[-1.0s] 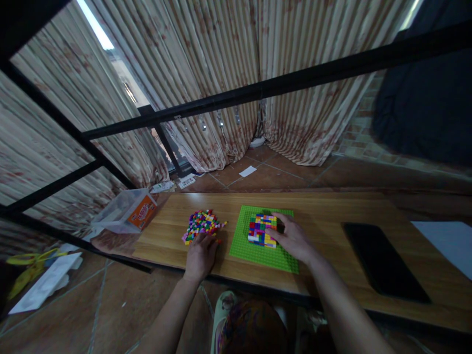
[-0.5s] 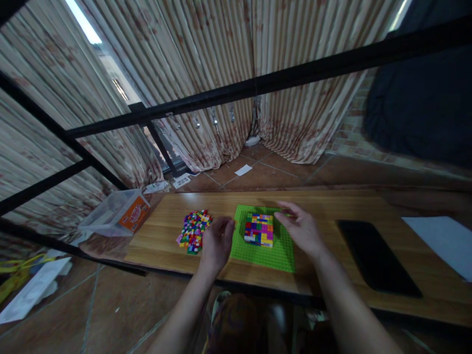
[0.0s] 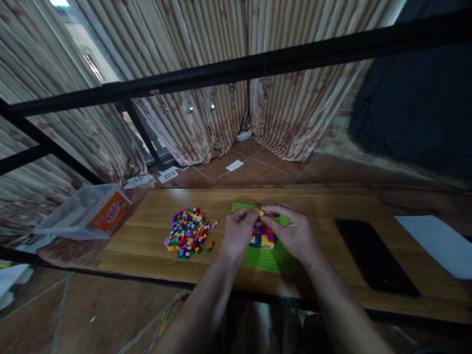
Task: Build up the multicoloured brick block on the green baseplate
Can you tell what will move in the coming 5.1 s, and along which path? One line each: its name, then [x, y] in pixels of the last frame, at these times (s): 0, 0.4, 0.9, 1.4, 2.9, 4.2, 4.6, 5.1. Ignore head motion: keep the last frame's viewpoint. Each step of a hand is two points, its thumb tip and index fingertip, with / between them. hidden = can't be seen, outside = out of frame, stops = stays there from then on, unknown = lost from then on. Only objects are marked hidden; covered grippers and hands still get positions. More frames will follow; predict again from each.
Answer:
yellow brick: [261, 212] [247, 218] [242, 228] [245, 230] hidden [243, 231] stops
small orange brick: [210, 245] [210, 245] [210, 245] [210, 245] [210, 245] [210, 245] [207, 246] [242, 232]
left hand: [258, 210]/[262, 217] [245, 215]/[248, 226] [240, 226]/[244, 232] [243, 228]/[247, 234] [243, 227]/[246, 237] [190, 204]/[194, 209] [196, 206]/[199, 211] [223, 217]/[227, 225]
right hand: [262, 218]/[258, 213] [252, 223]/[246, 220] [249, 231]/[245, 226] [249, 234]/[245, 228] [253, 227]/[248, 222] [215, 249]/[207, 246] [210, 245]/[207, 251] [243, 235]/[240, 232]

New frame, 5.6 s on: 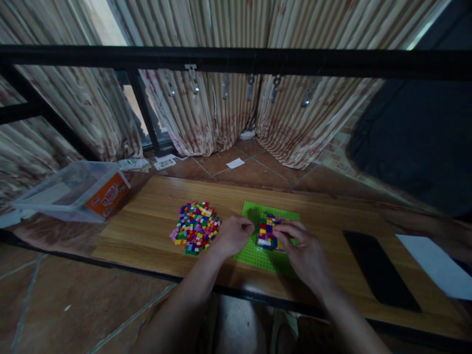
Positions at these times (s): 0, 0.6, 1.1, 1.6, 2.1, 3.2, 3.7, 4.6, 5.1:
small yellow brick: hidden hidden hidden hidden hidden [225, 220] [227, 222] [228, 220] [254, 229]
left hand: [255, 227]/[259, 233] [198, 216]/[205, 212] [207, 217]/[217, 212] [212, 217]/[217, 217] [219, 217]/[221, 217] [230, 224]/[228, 222] [230, 226]/[229, 224] [231, 224]/[231, 220] [253, 231]/[254, 231]
right hand: [278, 232]/[274, 232] [238, 240]/[234, 242] [229, 235]/[222, 234] [228, 236]/[224, 238] [231, 237]/[224, 239] [233, 230]/[229, 230] [232, 227]/[230, 222] [232, 234]/[223, 231] [277, 226]/[271, 225]

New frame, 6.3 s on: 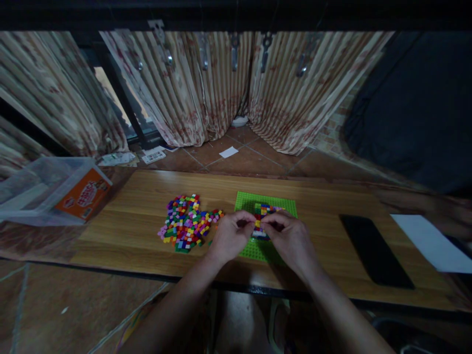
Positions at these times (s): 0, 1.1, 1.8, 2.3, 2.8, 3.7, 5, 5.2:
left hand: [254, 225]/[259, 226] [228, 201]/[230, 204] [171, 187]/[172, 191] [190, 189]/[190, 193] [194, 189]/[193, 192] [171, 189]/[171, 192] stops
right hand: [264, 223]/[259, 225] [249, 227]/[245, 229] [205, 238]/[206, 238] [210, 234]/[209, 236] [209, 235]/[207, 239] [198, 250]/[194, 250] [200, 248]/[191, 246] [203, 249]/[195, 244]

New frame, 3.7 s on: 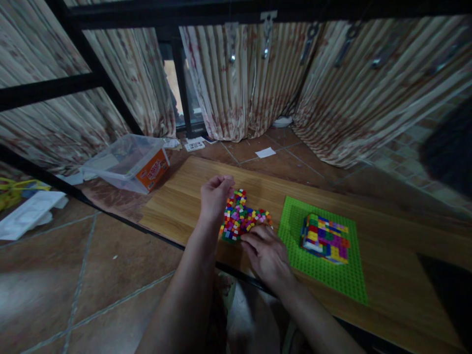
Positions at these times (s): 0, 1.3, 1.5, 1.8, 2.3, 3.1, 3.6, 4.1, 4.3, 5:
small blue brick: hidden [238, 238] [238, 238] [238, 238] [273, 216] [272, 219] [263, 217] [269, 217] [270, 219] [259, 208]
left hand: [235, 179]/[232, 181] [230, 178]/[229, 181] [232, 179]/[229, 182] [240, 180]/[237, 185] [277, 217]/[277, 218] [281, 219]/[277, 219] [268, 217]/[269, 215] [282, 223]/[273, 218] [281, 221]/[273, 218] [268, 212]/[264, 205]
right hand: [245, 242]/[240, 241] [246, 241]/[238, 237] [249, 243]/[242, 236] [248, 240]/[244, 237] [275, 219]/[274, 212] [279, 215]/[276, 214] [269, 232]/[259, 230] [274, 216]/[271, 217] [277, 218]/[273, 218] [253, 231]/[246, 230]

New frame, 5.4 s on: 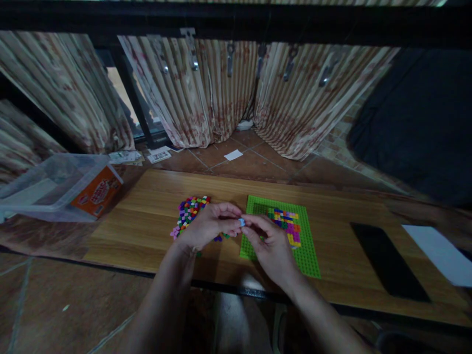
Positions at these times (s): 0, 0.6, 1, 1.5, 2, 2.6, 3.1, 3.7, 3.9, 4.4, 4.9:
small blue brick: [242, 222] [278, 228] [276, 228] [276, 228] [276, 228] [275, 229] hidden hidden hidden hidden hidden
left hand: [245, 225]/[243, 218] [263, 222]/[263, 219] [270, 226]/[271, 224] [269, 225]/[271, 224] [269, 224]/[271, 224] [271, 223]/[270, 224] [274, 224]/[269, 221] [274, 225]/[269, 221] [269, 217]/[262, 215] [197, 187]/[196, 193] [199, 188]/[197, 191]
right hand: [244, 228]/[238, 219] [285, 231]/[276, 226] [283, 229]/[273, 225] [283, 228]/[276, 223] [281, 230]/[278, 231] [280, 227]/[276, 229] [289, 224]/[287, 219] [284, 224]/[285, 220] [290, 221]/[289, 218] [236, 241]/[231, 242] [240, 230]/[229, 228]

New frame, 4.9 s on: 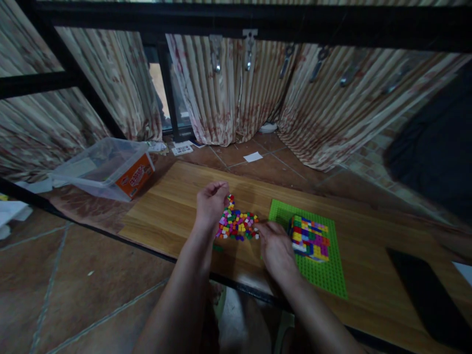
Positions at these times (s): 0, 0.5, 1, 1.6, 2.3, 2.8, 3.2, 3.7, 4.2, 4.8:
small white brick: [256, 228] [269, 230] [310, 238] [303, 237] [306, 238] [304, 238] [306, 239] [310, 240] [306, 238] [305, 238]
left hand: [232, 184]/[228, 187] [251, 196]/[248, 195] [285, 225]/[286, 226] [292, 231]/[293, 231] stops
right hand: [263, 232]/[251, 228] [275, 231]/[268, 232] [316, 240]/[308, 240] [307, 241]/[300, 238] [317, 247]/[305, 242] [313, 246]/[300, 242] [315, 246]/[303, 242] [317, 242]/[307, 238] [313, 241]/[308, 236] [314, 238]/[309, 233]

